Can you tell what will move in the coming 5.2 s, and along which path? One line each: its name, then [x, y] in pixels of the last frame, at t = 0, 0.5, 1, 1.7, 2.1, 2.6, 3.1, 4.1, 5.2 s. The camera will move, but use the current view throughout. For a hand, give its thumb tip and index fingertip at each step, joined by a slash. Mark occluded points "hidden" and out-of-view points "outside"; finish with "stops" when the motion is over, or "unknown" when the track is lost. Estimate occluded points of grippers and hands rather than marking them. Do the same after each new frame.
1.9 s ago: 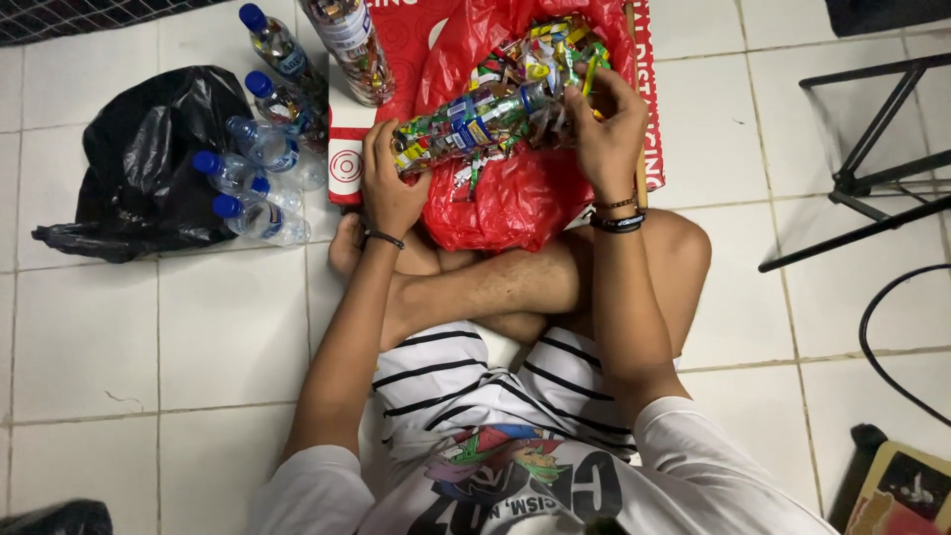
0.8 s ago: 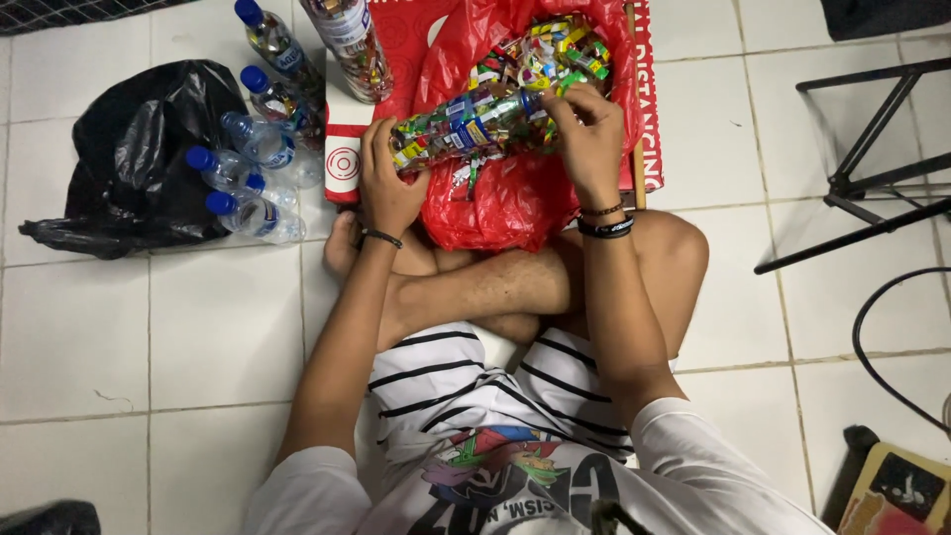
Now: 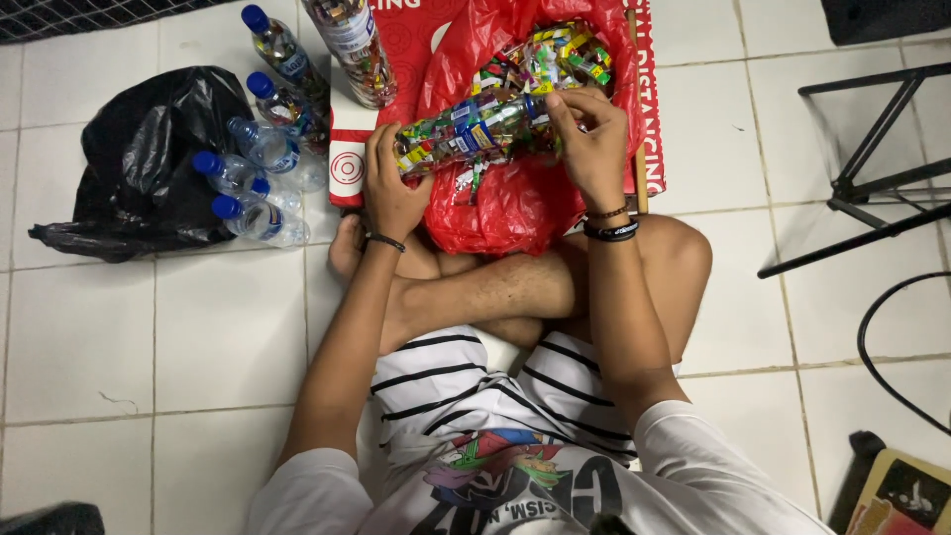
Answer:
handful of colorful wrapper scraps: [565, 107] [556, 93] [549, 93] [556, 93] [548, 109] [560, 114] [562, 120] [566, 108] [545, 100]
right hand: [549, 101]/[550, 97] [552, 100]/[541, 110] [559, 101]/[549, 88] [550, 103]/[554, 91] [555, 111]/[549, 105] [565, 103]/[566, 89] [557, 121]/[554, 84] [560, 121]/[560, 77] [566, 119]/[543, 98]

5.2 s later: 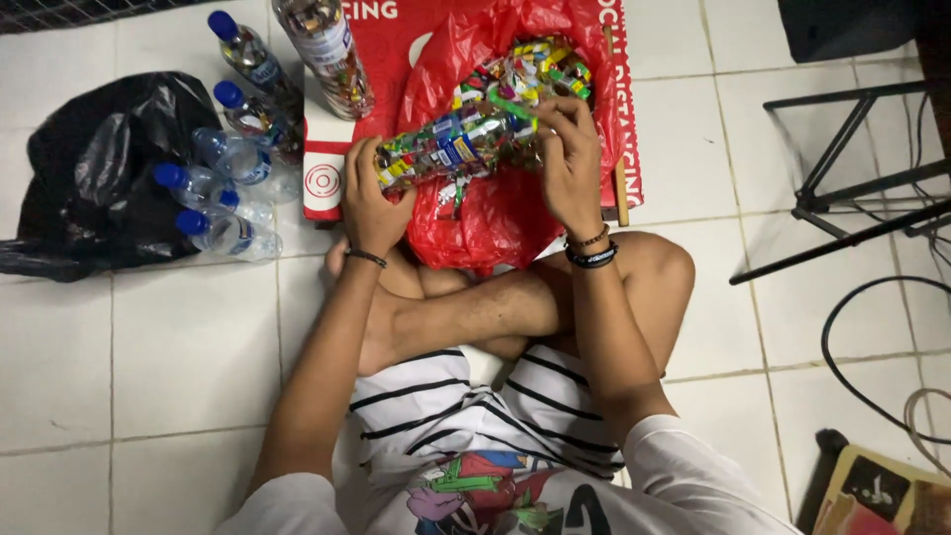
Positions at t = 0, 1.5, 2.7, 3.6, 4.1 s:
handful of colorful wrapper scraps: [528, 116] hidden hidden hidden [544, 130]
right hand: [549, 135]/[526, 114] [479, 192]/[490, 154] [453, 198]/[467, 187] [486, 204]/[479, 191] [550, 147]/[547, 118]

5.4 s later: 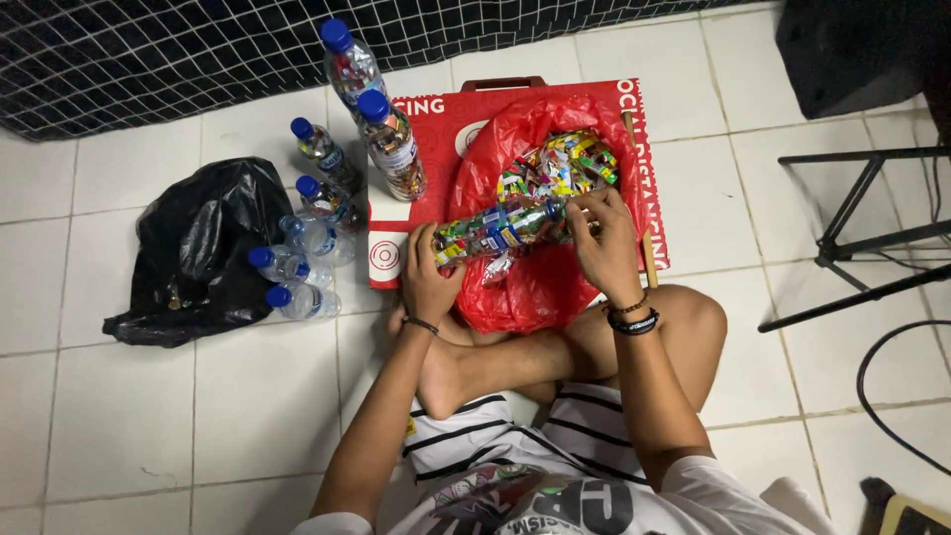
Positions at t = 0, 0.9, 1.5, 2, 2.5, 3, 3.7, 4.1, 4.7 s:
right hand: [571, 208]/[564, 214] [575, 223]/[560, 207] [571, 225]/[559, 216] [567, 217]/[579, 197] [571, 214]/[563, 207] [562, 216]/[572, 198] [564, 215]/[556, 228] [578, 222]/[580, 197] [566, 217]/[587, 174]

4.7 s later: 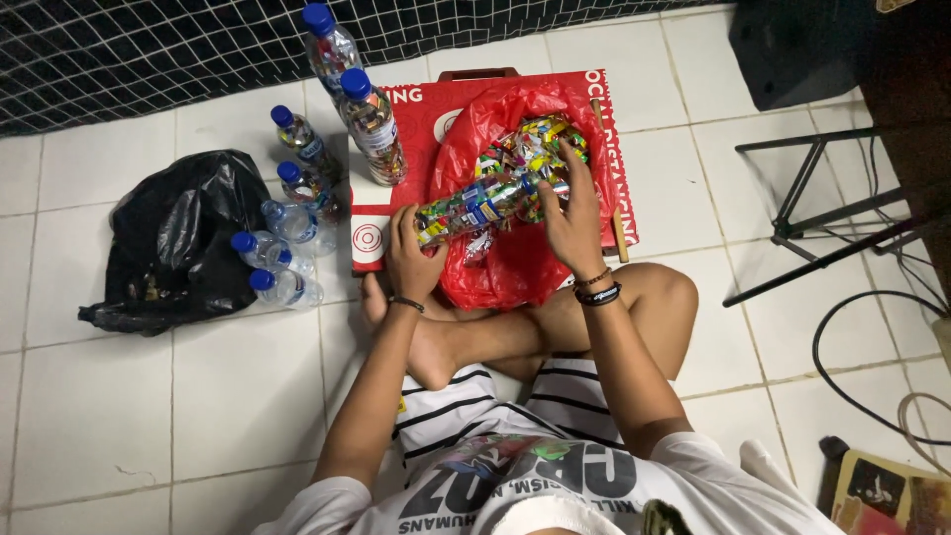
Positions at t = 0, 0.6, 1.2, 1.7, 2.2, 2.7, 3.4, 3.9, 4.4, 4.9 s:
right hand: [544, 178]/[562, 138] [546, 202]/[538, 190] [544, 177]/[545, 156] [555, 178]/[542, 169] [545, 180]/[549, 166] [549, 185]/[539, 204] [551, 176]/[550, 160] [539, 189]/[529, 186] [541, 182]/[538, 176] [540, 181]/[543, 161]

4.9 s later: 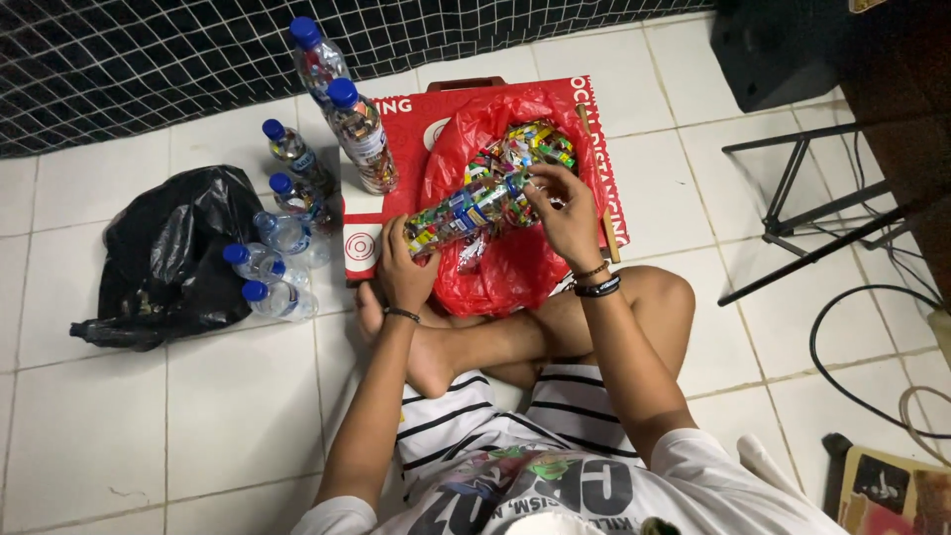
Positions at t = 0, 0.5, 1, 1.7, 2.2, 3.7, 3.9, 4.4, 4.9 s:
left hand: [434, 250]/[408, 215] [455, 250]/[397, 194] [404, 218]/[417, 212] [389, 217]/[427, 211] [385, 215]/[424, 207] [400, 223]/[422, 218] [402, 222]/[423, 214] stops
right hand: [527, 188]/[530, 169] [526, 184]/[518, 190] [542, 182]/[539, 198] [518, 199]/[517, 181] [510, 207]/[516, 206] [534, 197]/[539, 188] [533, 202]/[532, 199] [536, 198]/[520, 208] [537, 198]/[536, 198]

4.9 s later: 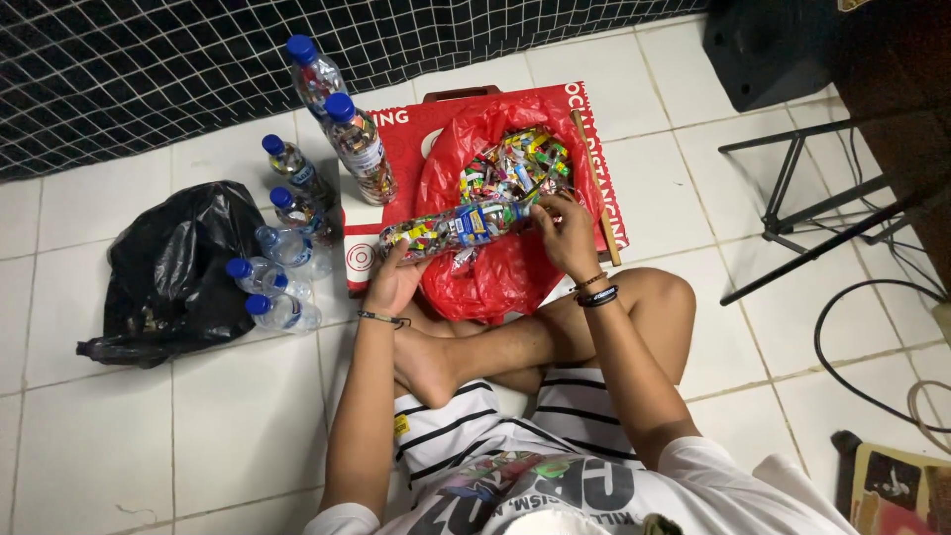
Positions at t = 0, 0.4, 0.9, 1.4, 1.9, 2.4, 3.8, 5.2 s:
handful of colorful wrapper scraps: [544, 213] [544, 210] [550, 205] [546, 193] [536, 203] [545, 206] [551, 195] [542, 197]
right hand: [534, 209]/[533, 209] [534, 214]/[529, 214] [530, 209]/[552, 193] [533, 206]/[533, 202] [533, 208]/[534, 196] [529, 206]/[530, 194] [545, 212]/[540, 174] [536, 201]/[540, 184]

